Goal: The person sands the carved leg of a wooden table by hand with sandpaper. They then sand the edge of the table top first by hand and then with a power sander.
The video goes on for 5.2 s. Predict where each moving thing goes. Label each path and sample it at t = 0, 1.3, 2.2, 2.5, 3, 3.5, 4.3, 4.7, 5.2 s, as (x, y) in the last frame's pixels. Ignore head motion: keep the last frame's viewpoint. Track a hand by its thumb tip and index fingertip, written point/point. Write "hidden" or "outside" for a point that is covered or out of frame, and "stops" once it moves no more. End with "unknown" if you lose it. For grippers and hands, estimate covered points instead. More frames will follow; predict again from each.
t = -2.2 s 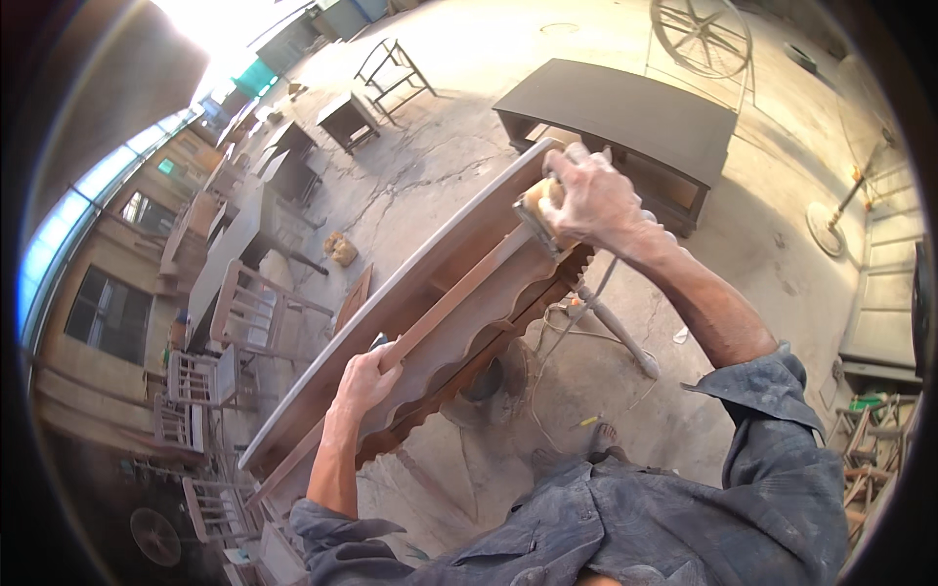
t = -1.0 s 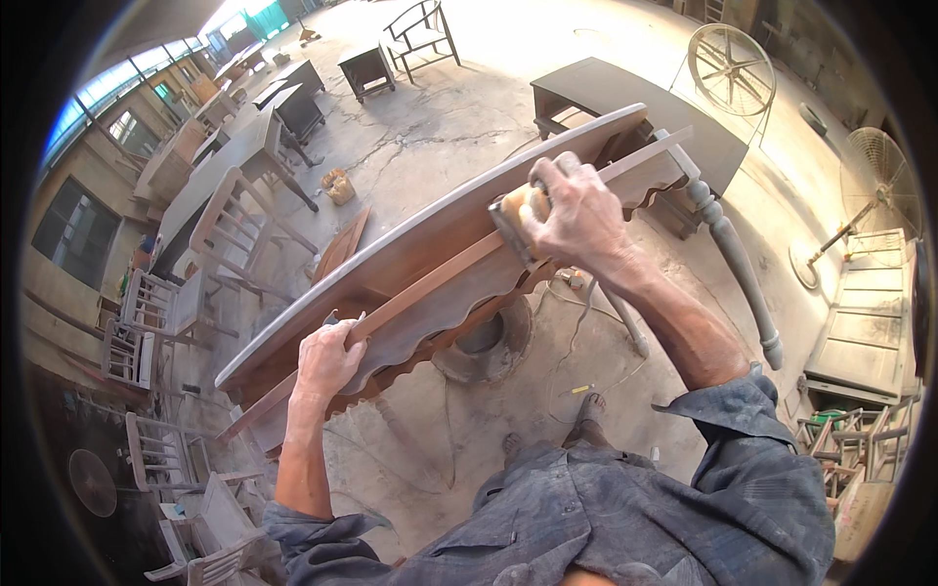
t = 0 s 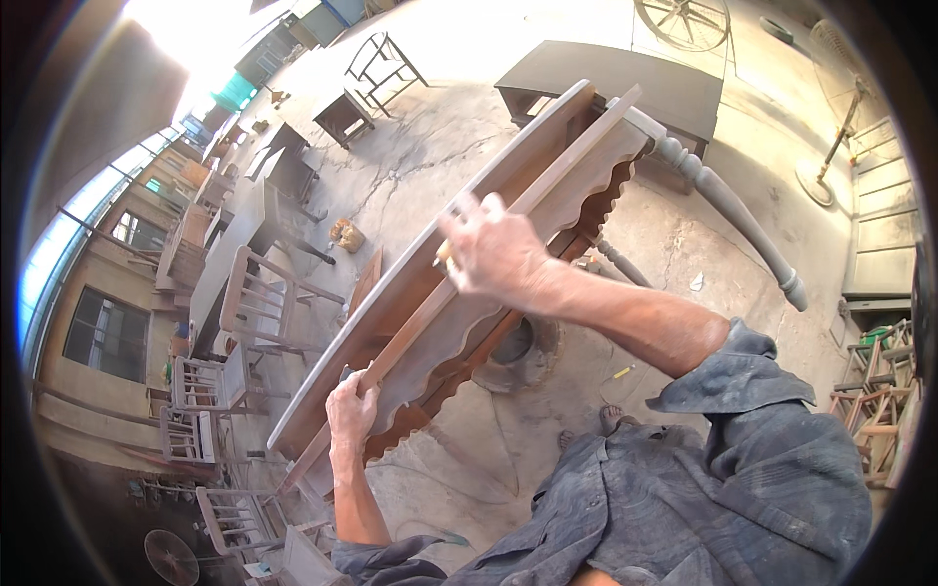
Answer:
yellow power sander: (447, 255) (434, 318) (324, 441) (330, 432) (318, 457) (291, 502) (285, 498) (287, 497) (297, 473)
blue and white sandpaper piece: (346, 372) (353, 363) (288, 456) (295, 461) (287, 475) (288, 461) stops
left hand: (374, 385)/(368, 372) (388, 374)/(376, 356) (309, 470)/(304, 458) (307, 475)/(299, 460) (309, 476)/(269, 460) (307, 467)/(294, 456) stops
right hand: (452, 258)/(456, 226) (444, 310)/(420, 299) (341, 447)/(315, 435) (351, 435)/(325, 430) (337, 461)/(316, 459) (295, 500)/(274, 500) (283, 496)/(269, 495) (291, 494)/(275, 495) (305, 470)/(287, 471)

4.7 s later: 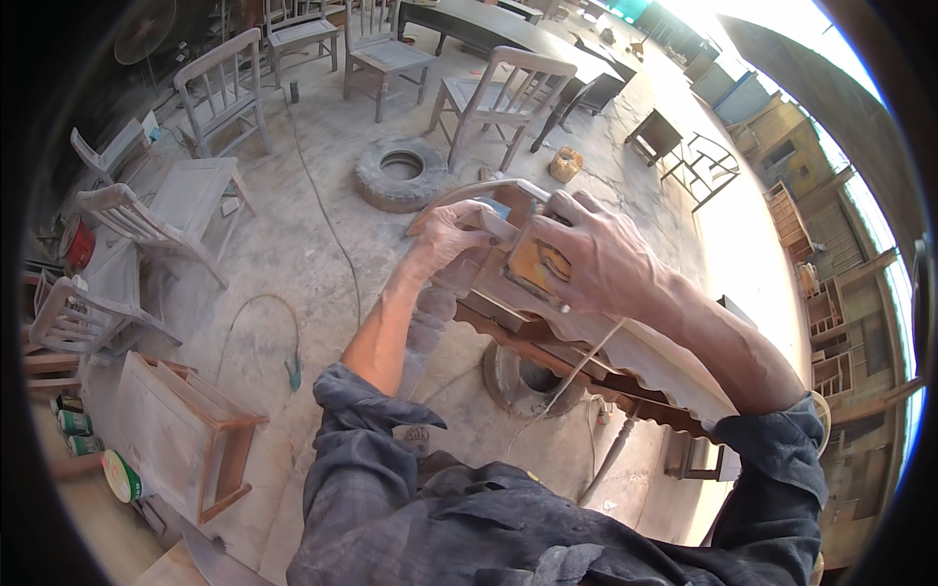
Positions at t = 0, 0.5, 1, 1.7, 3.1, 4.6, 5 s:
yellow power sander: (539, 261) (593, 284) (598, 291) (609, 304) (662, 319) (718, 366) (757, 414)
blue and white sandpaper piece: (491, 208) (493, 212) (491, 212) (473, 211) (469, 209) (617, 275) hidden
left hand: (493, 237)/(498, 213) (490, 238)/(496, 213) (486, 240)/(491, 215) (458, 236)/(463, 212) (451, 231)/(458, 211) (594, 319)/(607, 297) (636, 342)/(642, 327)
right hand: (551, 270)/(529, 232) (604, 300)/(597, 269) (597, 317)/(600, 281) (610, 319)/(621, 294) (662, 330)/(684, 317) (715, 371)/(731, 364) (771, 409)/(776, 405)

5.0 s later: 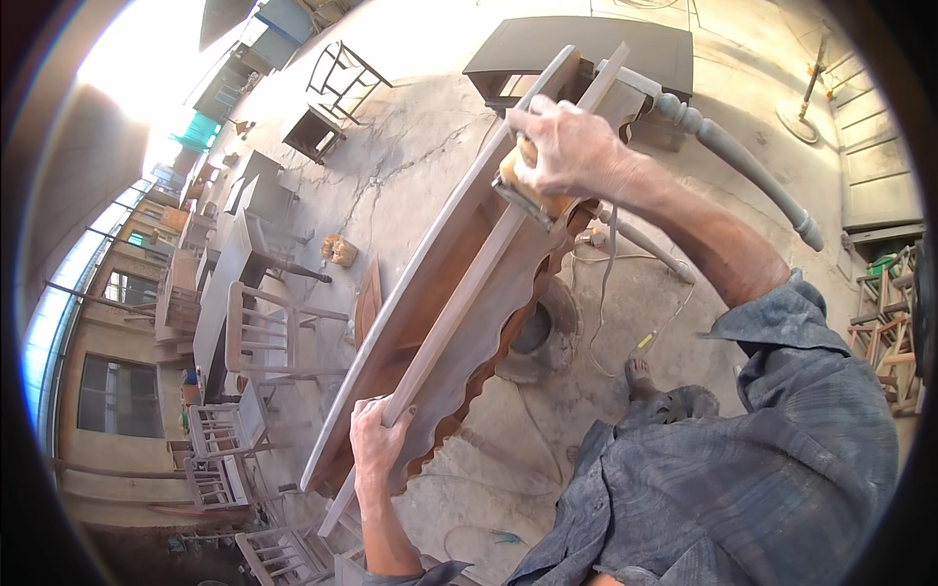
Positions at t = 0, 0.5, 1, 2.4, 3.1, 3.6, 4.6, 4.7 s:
yellow power sander: (533, 183) (494, 222) (612, 75) (608, 82) (499, 253) (401, 410) (323, 510) (329, 491)
left hand: (411, 413)/(400, 398) (402, 423)/(392, 412) (402, 419)/(391, 409) (398, 419)/(388, 408) (414, 399)/(401, 394) (358, 489)/(343, 484) (346, 506)/(331, 496) (343, 499)/(326, 489)
right hand: (524, 155)/(524, 129) (505, 230)/(487, 197) (599, 48)/(601, 37) (614, 84)/(619, 62) (543, 269)/(515, 275) (442, 419)/(416, 432) (302, 518)/(289, 496) (303, 499)/(292, 477)

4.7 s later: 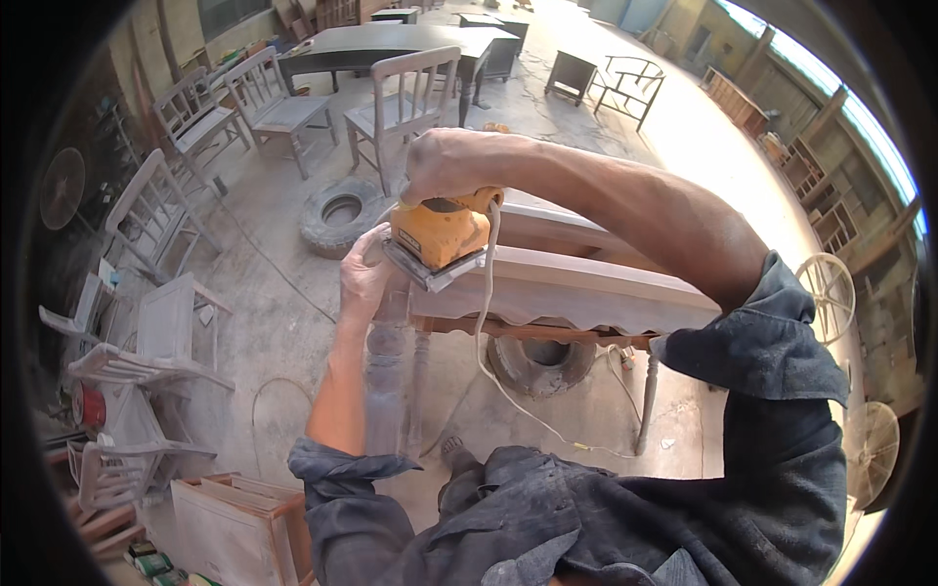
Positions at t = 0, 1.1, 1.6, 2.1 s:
yellow power sander: (440, 234) (667, 395) (624, 437) (610, 442)
blue and white sandpaper piece: hidden (336, 275) (366, 247) (344, 395)
left hand: (401, 255)/(391, 228) (327, 276)/(351, 267) (393, 251)/(376, 230) (372, 402)/(357, 379)
right hand: (417, 202)/(419, 178) (679, 384)/(687, 355) (629, 436)/(641, 418) (618, 453)/(624, 430)

